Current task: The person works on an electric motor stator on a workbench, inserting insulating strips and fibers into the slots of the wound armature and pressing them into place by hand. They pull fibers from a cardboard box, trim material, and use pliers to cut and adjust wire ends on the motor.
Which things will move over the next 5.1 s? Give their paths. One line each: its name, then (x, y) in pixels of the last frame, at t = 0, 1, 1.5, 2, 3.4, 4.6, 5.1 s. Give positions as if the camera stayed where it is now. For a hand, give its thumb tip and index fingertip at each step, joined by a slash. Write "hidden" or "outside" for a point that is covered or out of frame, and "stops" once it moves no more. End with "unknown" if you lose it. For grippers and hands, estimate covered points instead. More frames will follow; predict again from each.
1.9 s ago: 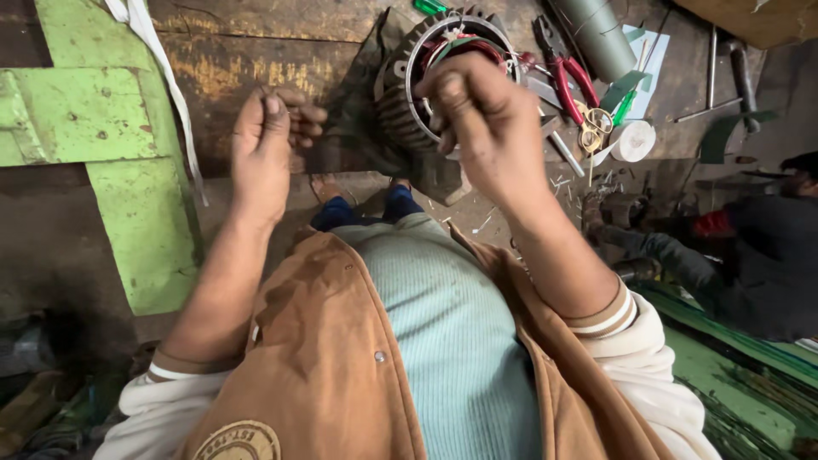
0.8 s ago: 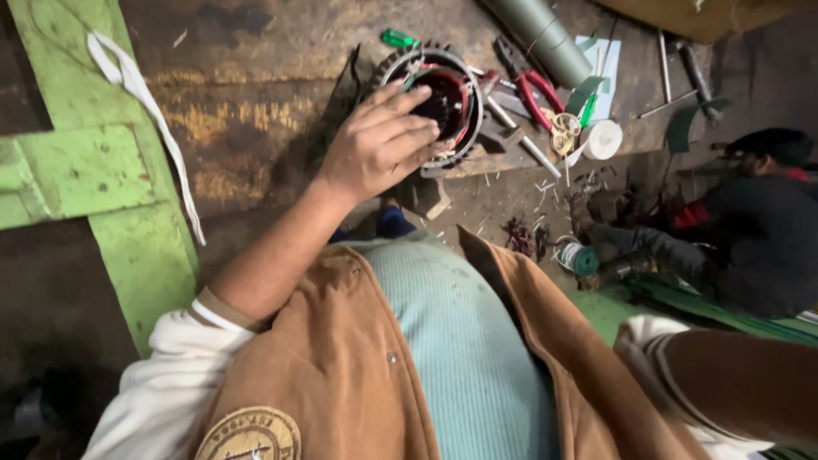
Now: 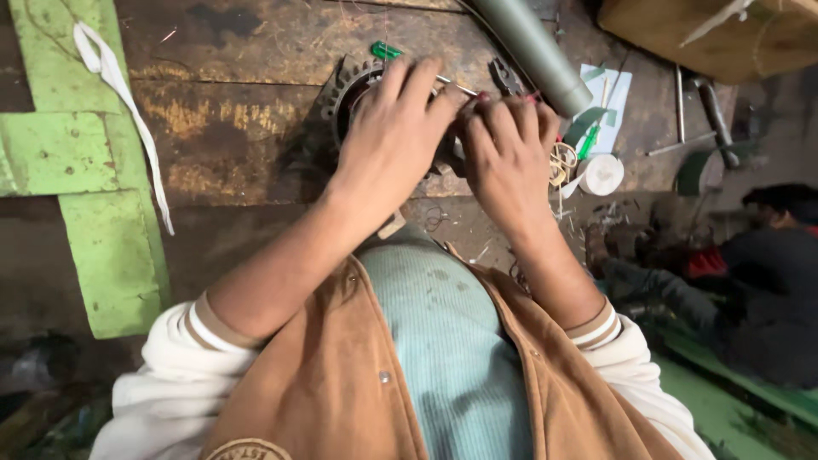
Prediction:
brown cardboard box of sleeving scraps: (716, 36) (716, 36) (716, 36) (716, 36) hidden (711, 51) (694, 75)
left hand: (433, 122)/(438, 106) (244, 138)/(254, 147) (342, 106)/(345, 115) (250, 160)/(218, 124) (316, 206)/(298, 207) (445, 199)/(431, 190) (601, 112)/(612, 74)
right hand: (469, 137)/(472, 119) (472, 87)/(458, 39) (464, 46)/(463, 50) unknown

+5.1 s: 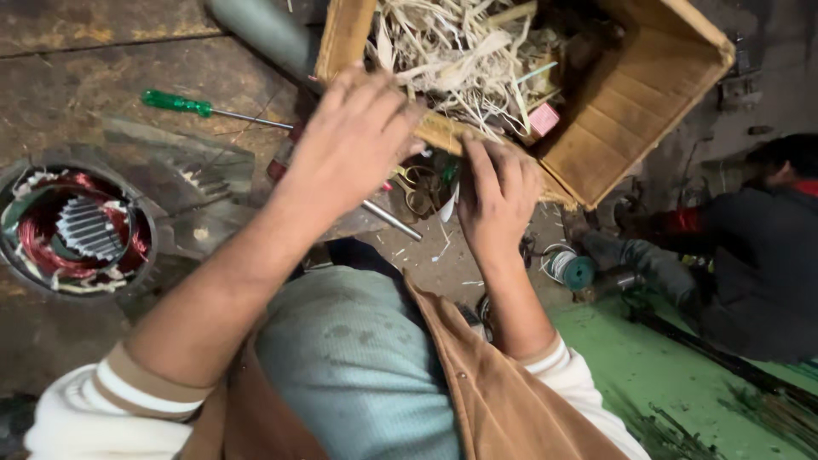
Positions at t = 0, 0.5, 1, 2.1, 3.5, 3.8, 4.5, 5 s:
brown cardboard box of sleeving scraps: (524, 83) (506, 82) (505, 82) (483, 110) (489, 104) (486, 104) (521, 87) (504, 59)
thin cream insulating sleeve: hidden hidden hidden hidden (533, 161) (550, 151) (575, 122) (528, 177)
left hand: (426, 142)/(425, 93) (403, 157)/(416, 131) (432, 181)/(443, 114) (406, 187)/(442, 113) (423, 165)/(445, 118) (418, 154)/(446, 120) (424, 127)/(461, 90) (443, 172)/(446, 126)
right hand: (466, 164)/(469, 132) (455, 98)/(488, 27) (447, 145)/(443, 98) (560, 99)/(557, 102) (525, 171)/(532, 159) (540, 181)/(537, 141) (574, 94)/(565, 85) (607, 188)/(598, 178)

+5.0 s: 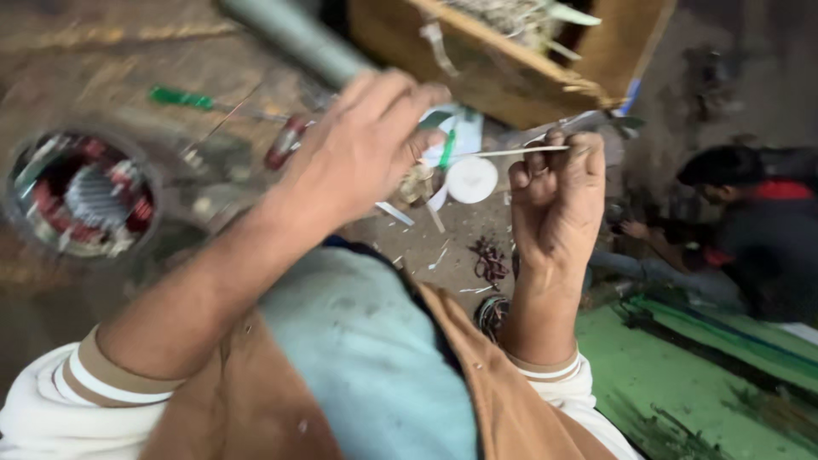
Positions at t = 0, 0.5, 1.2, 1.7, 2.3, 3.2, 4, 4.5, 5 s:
gold-handled scissors: (398, 167) (398, 167) (398, 167) (391, 159) (424, 184) (387, 134) stops
thin cream insulating sleeve: (511, 152) (280, 256) (145, 300) (287, 267) (341, 148) (338, 227) (241, 314) (193, 361) (172, 389)
left hand: (430, 145)/(432, 102) (270, 274)/(266, 259) (158, 326)/(154, 315) (283, 277)/(287, 270) (347, 148)/(348, 144) (328, 251)/(313, 236) (94, 320)/(69, 301) (165, 343)/(143, 330) (159, 342)/(141, 339)
right hand: (584, 156)/(576, 150) (298, 259)/(295, 247) (206, 311)/(205, 301) (399, 185)/(402, 157) (424, 222)/(438, 221) (364, 215)/(338, 196) (226, 317)/(235, 310) (177, 355)/(193, 339) (164, 374)/(181, 358)

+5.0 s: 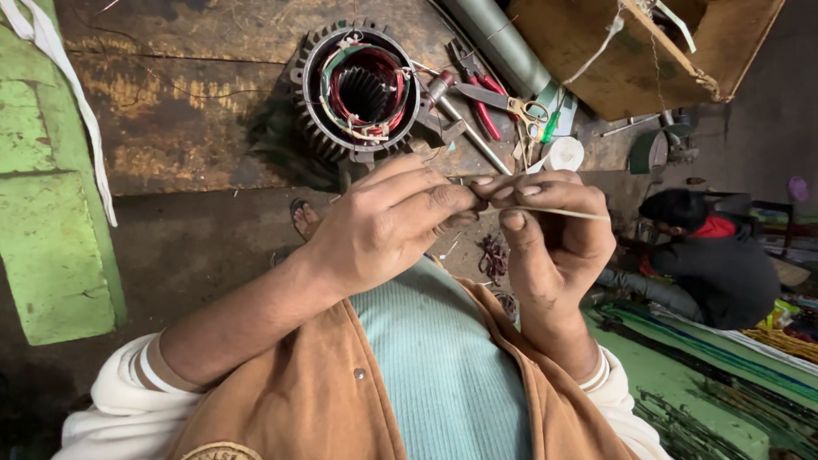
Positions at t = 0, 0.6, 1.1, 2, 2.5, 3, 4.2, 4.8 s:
brown cardboard box of sleeving scraps: (645, 51) (645, 51) (645, 51) (645, 51) (645, 51) (671, 57) (626, 65) (650, 21)
thin cream insulating sleeve: (552, 211) (507, 217) (416, 160) (339, 140) stops
long pale green sleeve: hidden hidden hidden hidden hidden hidden (595, 46) (593, 100)
left hand: (439, 212)/(463, 196) (440, 200)/(466, 184) (375, 159)/(395, 143) (298, 160)/(264, 136) (309, 200)/(291, 189) unknown
right hand: (513, 212)/(525, 202) (487, 209)/(502, 204) (401, 169)/(414, 148) (551, 337)/(574, 329) (600, 221)/(627, 244) (625, 116)/(636, 95) (610, 140)/(620, 117) (625, 116)/(647, 72)

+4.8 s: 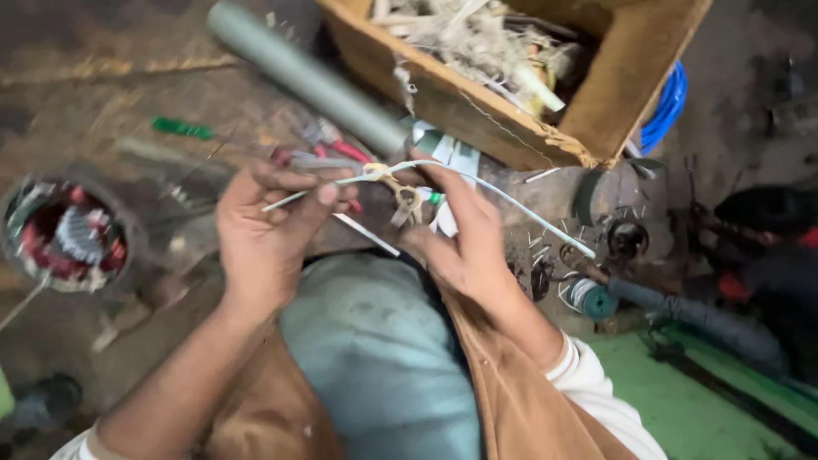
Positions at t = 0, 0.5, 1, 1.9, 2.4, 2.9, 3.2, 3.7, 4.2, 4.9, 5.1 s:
long pale green sleeve: (441, 166) (341, 259) (273, 242) (662, 91) (613, 91) stops
thin cream insulating sleeve: hidden hidden hidden hidden hidden hidden (490, 67) (193, 307) (207, 277) (227, 326) (262, 309)
left hand: (329, 193)/(308, 187) (278, 277)/(274, 272) (204, 316)/(192, 286) (375, 202)/(371, 177) (383, 222)/(386, 198) (280, 305)/(278, 286) (241, 318)/(230, 299) (164, 310)/(189, 292) (176, 333)/(186, 303) (182, 342)/(175, 328) (233, 323)/(224, 312)
right hand: (409, 219)/(427, 160) (317, 169)/(292, 165) (243, 277)/(251, 275) (527, 67)/(532, 37) outside outside (510, 71)/(512, 67) (266, 305)/(251, 281) (242, 298)/(236, 291) (245, 322)/(253, 317) (367, 208)/(367, 206)

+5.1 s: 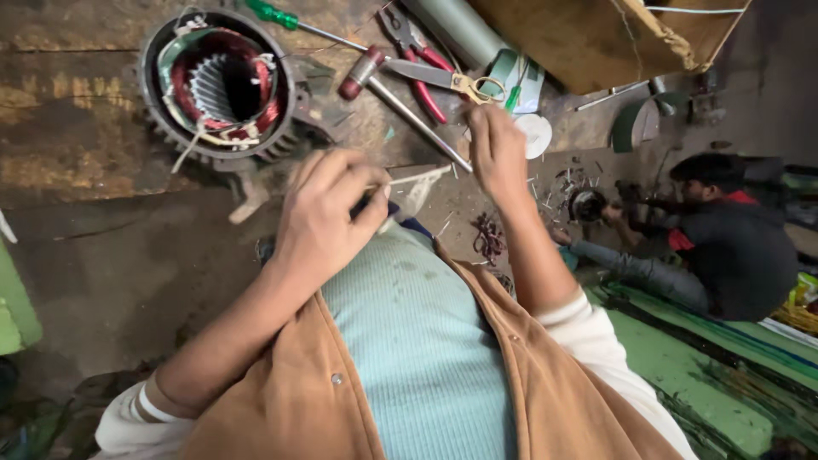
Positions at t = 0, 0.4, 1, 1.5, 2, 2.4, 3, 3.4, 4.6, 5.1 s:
gold-handled scissors: (458, 83) (456, 83) (472, 120) (460, 87) stops
thin cream insulating sleeve: (419, 176) (447, 103) (505, 72) (480, 103) (455, 134) (527, 95) (528, 169) (498, 186) (325, 79) (359, 160)
left hand: (383, 193)/(381, 179) (433, 119)/(431, 117) (491, 70)/(485, 60) (478, 120)/(467, 113) (358, 134)/(370, 93) (358, 80)/(367, 54) (409, 141)/(430, 110) (399, 140)/(419, 111) (296, 95)/(288, 45) (271, 70)/(249, 45)
right hand: (474, 107)/(464, 109) (478, 98)/(475, 85) (476, 167)/(464, 165) (486, 97)/(482, 93) (449, 159)/(437, 150) (505, 116)/(497, 103) (486, 170)/(512, 151) (471, 181)/(498, 169) (316, 82)/(318, 46) (407, 162)/(411, 137)

